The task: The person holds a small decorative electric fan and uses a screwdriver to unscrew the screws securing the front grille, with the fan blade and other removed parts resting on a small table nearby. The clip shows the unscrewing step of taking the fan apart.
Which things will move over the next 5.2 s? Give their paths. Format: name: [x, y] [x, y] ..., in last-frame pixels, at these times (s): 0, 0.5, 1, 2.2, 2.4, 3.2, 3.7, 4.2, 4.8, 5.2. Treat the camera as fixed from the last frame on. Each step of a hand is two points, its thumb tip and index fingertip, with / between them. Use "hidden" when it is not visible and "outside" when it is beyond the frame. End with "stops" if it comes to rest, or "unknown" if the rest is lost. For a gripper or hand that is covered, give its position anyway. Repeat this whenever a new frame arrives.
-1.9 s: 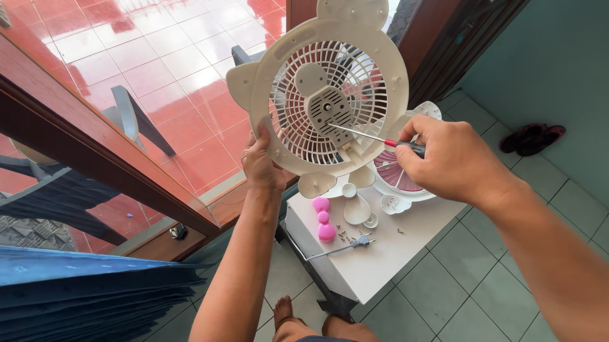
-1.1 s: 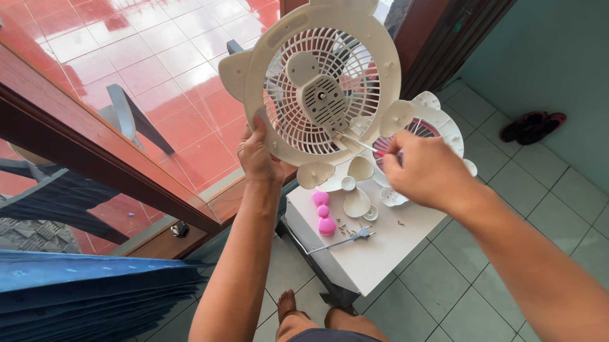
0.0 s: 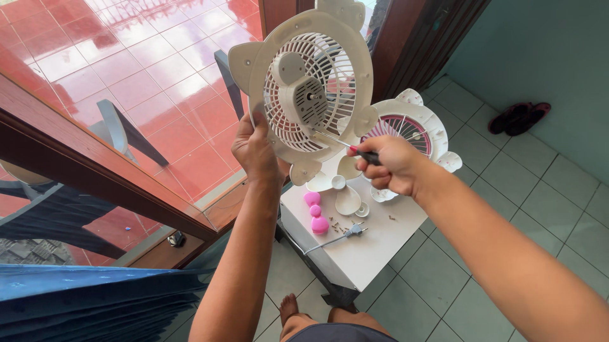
cream fan housing with grille and motor: [308, 92] [309, 101] [301, 106] [304, 96] [306, 94] [300, 85] [295, 79] [306, 76] [305, 63] [309, 46]
red and black screwdriver: [353, 150] [349, 156] [354, 163] [349, 147] [349, 147] [349, 145] [352, 111] [383, 101] [429, 71] [424, 62]
left hand: [258, 112]/[263, 103] [254, 121]/[262, 113] [244, 125]/[249, 115] [248, 112]/[253, 103] [249, 110]/[254, 100] [241, 104]/[248, 97] [230, 104]/[237, 100] [244, 98]/[253, 92] [243, 89]/[249, 84] [228, 83]/[237, 71]
right hand: [359, 147]/[351, 155] [369, 168]/[355, 158] [361, 175]/[350, 165] [362, 154]/[360, 154] [373, 156]/[361, 153] [354, 154]/[351, 146] [356, 116]/[360, 109] [361, 89]/[409, 73] [412, 39]/[401, 44] [385, 61]/[387, 69]

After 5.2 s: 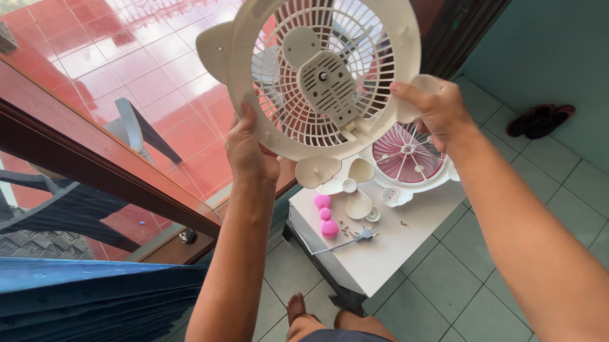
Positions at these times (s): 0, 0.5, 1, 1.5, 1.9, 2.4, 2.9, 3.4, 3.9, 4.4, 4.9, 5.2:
cream fan housing with grille and motor: [323, 68] [315, 51] [293, 69] [300, 60] [300, 68] [299, 73] [301, 69] [300, 61] [305, 61] [308, 62] [306, 65] [309, 70]
red and black screwdriver: [439, 88] [432, 76] [411, 90] [429, 67] [455, 16] [378, 71] [372, 92] [380, 91] [388, 91] [386, 97] [387, 105] [384, 114]
left hand: [243, 105]/[251, 91] [193, 109]/[217, 76] [273, 97]/[314, 77] [273, 85]/[320, 61] [260, 87]/[312, 60] [248, 92]/[307, 62] [236, 100]/[302, 70] [237, 86]/[299, 53] [240, 86]/[293, 53] [243, 80]/[276, 47] [242, 85]/[285, 58] [242, 83]/[279, 54]
right hand: [399, 84]/[400, 90] [410, 73]/[401, 76] [387, 91]/[387, 88] [418, 48]/[424, 59] outside/[451, 10] [383, 62]/[402, 48] [375, 93]/[389, 75] [367, 94]/[393, 74] [399, 84]/[410, 86] [399, 101]/[394, 82] [394, 101]/[388, 113] [408, 125]/[388, 111]

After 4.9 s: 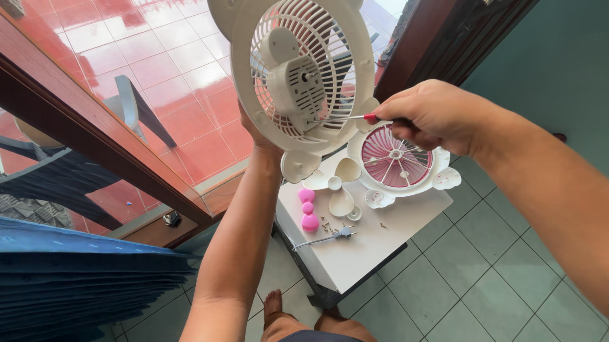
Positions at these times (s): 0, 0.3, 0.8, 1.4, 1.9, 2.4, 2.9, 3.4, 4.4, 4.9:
cream fan housing with grille and motor: [302, 70] [303, 76] [295, 79] [299, 88] [302, 89] [295, 78] [301, 76] [312, 69] [322, 67] [313, 68]
red and black screwdriver: [371, 117] [369, 125] [360, 135] [358, 147] [352, 149] [404, 70] [401, 59] [414, 55] [419, 64] [423, 68]
left hand: [239, 83]/[283, 61] [239, 81]/[278, 58] [260, 90]/[273, 73] [237, 93]/[274, 74] [240, 94]/[293, 75] [239, 87]/[305, 63] [245, 83]/[308, 63] [225, 91]/[261, 73] [261, 71]/[256, 65] [255, 78]/[251, 73]
right hand: [377, 114]/[372, 125] [389, 138]/[373, 123] [366, 134]/[355, 134] [369, 158]/[353, 139] [358, 157]/[342, 147] [402, 80]/[420, 79] [372, 76]/[379, 74] [381, 56]/[384, 59] [389, 61]/[391, 64] [430, 70]/[423, 85]

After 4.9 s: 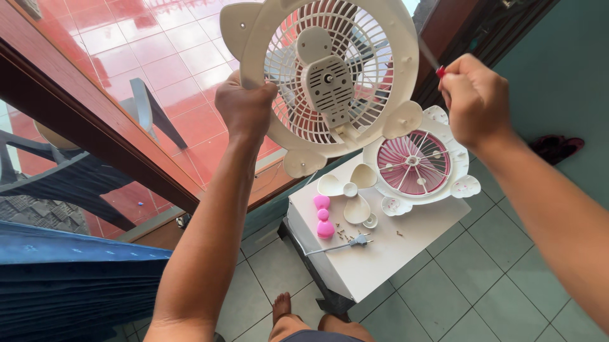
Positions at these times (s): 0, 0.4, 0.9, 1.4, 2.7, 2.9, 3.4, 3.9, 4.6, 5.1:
cream fan housing with grille and motor: [328, 72] [328, 69] [322, 69] [324, 67] [323, 71] [323, 75] [320, 72] [319, 74] [315, 71] [315, 69]
red and black screwdriver: [442, 72] [428, 118] [399, 126] [379, 133] [362, 126] [369, 133] [371, 133] [372, 129] [371, 123] [371, 119]
left hand: [270, 82]/[266, 77] [271, 81]/[266, 76] [269, 82]/[265, 77] [272, 77]/[265, 81] [274, 79]/[266, 84] [271, 83]/[263, 90] [271, 82]/[261, 90] [269, 82]/[260, 89] [267, 80]/[259, 84] [267, 77]/[258, 82]
right hand: [450, 75]/[442, 90] [439, 123]/[444, 117] [402, 129]/[413, 125] [385, 135]/[390, 147] [384, 149]/[379, 140] [377, 127]/[384, 140] [375, 142]/[386, 135] [377, 134]/[392, 137] [375, 132]/[386, 121] [376, 122]/[389, 121]

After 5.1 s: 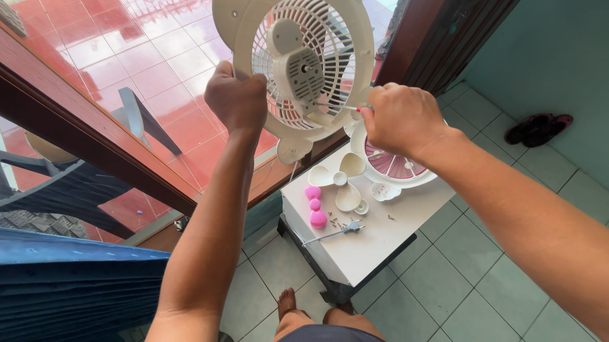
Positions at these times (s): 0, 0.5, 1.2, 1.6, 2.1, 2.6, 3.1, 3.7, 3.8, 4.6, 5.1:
cream fan housing with grille and motor: [303, 65] [304, 62] [303, 62] [305, 60] [305, 59] [307, 59] [308, 58] [309, 57] [309, 57] [309, 60] [322, 87]
red and black screwdriver: [361, 109] [362, 108] [361, 108] [364, 106] [368, 106] [367, 106] [371, 107] [371, 104] [371, 105] [381, 109] [437, 164]
small metal screw: hidden hidden hidden hidden hidden hidden [320, 100] [322, 99] [323, 99] [329, 101] [371, 153]
left hand: [255, 75]/[247, 80] [255, 72]/[247, 79] [255, 73]/[248, 79] [255, 69]/[247, 76] [255, 68]/[247, 75] [257, 67]/[251, 71] [258, 66]/[252, 70] [258, 65]/[250, 70] [260, 65]/[252, 71] [260, 67]/[253, 73] [278, 92]/[268, 98]
right hand: [365, 112]/[378, 110] [370, 108]/[384, 111] [365, 114]/[377, 103] [371, 106]/[387, 112] [368, 106]/[390, 113] [368, 110]/[391, 105] [368, 121]/[391, 100] [373, 110]/[396, 107] [377, 105]/[392, 108] [396, 115]/[397, 99] [448, 174]/[457, 156]

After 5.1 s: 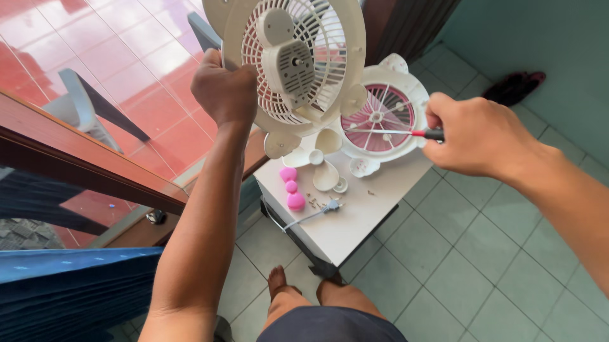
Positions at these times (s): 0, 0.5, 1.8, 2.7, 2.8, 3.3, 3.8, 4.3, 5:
cream fan housing with grille and motor: [293, 57] [302, 76] [299, 80] [306, 61] [304, 59] [300, 55] [301, 51] [303, 42] [303, 11]
red and black screwdriver: [419, 134] [417, 185] [413, 176] [386, 109] [381, 109] [365, 110] [359, 107] [352, 108] [341, 92]
small metal screw: [349, 130] [368, 184] [374, 189] stops
left hand: [245, 65]/[235, 73] [253, 75]/[240, 85] [250, 73]/[243, 76] [257, 69]/[247, 76] [256, 68]/[245, 75] [249, 66]/[242, 72] [250, 59]/[240, 71] [253, 51]/[240, 65] [250, 24]/[235, 40]
right hand: [430, 144]/[439, 124] [431, 193]/[432, 178] [429, 186]/[431, 173] [402, 121]/[408, 101] [393, 121]/[401, 99] [376, 121]/[382, 104] [372, 118]/[376, 103] [358, 117]/[366, 103] [345, 88]/[332, 91]

